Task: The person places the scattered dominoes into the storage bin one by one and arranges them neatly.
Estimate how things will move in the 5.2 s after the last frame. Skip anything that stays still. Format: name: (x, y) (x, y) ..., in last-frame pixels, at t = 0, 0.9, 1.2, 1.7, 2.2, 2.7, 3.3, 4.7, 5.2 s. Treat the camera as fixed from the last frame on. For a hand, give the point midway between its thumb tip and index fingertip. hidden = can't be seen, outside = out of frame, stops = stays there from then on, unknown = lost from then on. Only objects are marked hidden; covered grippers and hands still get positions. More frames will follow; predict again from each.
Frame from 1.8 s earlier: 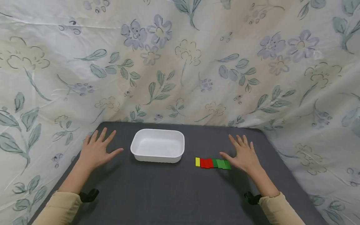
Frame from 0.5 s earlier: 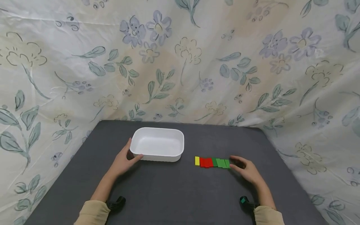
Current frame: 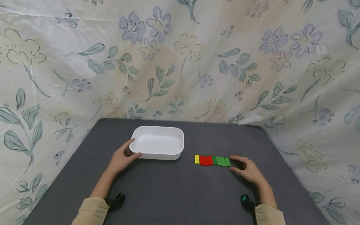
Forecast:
light green domino: (228, 162) (228, 162) (228, 162) (228, 159) (227, 158) (228, 155) (224, 143) (168, 137) (152, 144)
right hand: (231, 163) (231, 161) (231, 160) (229, 160) (230, 159) (231, 157) (227, 145) (170, 138) (154, 145)

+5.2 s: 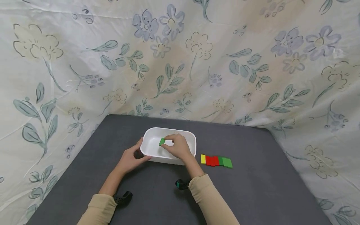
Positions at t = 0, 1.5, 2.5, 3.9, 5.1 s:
light green domino: (162, 142) (153, 143) stops
right hand: (163, 143) (155, 142) (208, 147) (236, 163) (233, 164)

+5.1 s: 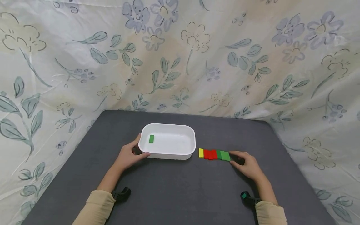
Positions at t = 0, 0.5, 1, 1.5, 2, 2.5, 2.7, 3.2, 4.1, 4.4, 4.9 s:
light green domino: (227, 156) (227, 156) (228, 156) (228, 152) (220, 142) (197, 138) (189, 135) (172, 137) (157, 139) stops
right hand: (232, 158) (230, 158) (230, 157) (230, 153) (222, 143) (199, 139) (190, 137) (174, 138) (158, 139) stops

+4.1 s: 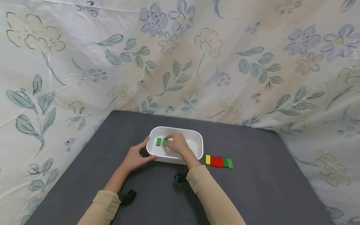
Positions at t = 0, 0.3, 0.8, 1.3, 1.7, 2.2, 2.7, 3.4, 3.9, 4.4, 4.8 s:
right hand: (165, 142) (165, 143) (164, 143) (163, 143) (165, 138) (189, 147) (217, 155) (239, 164) (239, 167) (237, 167) (234, 166)

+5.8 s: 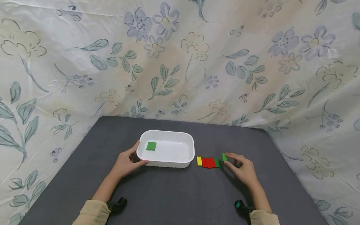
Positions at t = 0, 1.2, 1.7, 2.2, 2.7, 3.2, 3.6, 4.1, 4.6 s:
light green domino: (224, 157) (192, 147) (174, 145) (163, 145) (159, 146) stops
right hand: (226, 160) (194, 149) (175, 146) (164, 147) (159, 146) stops

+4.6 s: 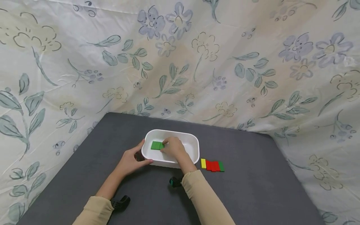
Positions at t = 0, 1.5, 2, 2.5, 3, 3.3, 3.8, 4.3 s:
right hand: (162, 148) (191, 145) (213, 153) (222, 161) (225, 167) stops

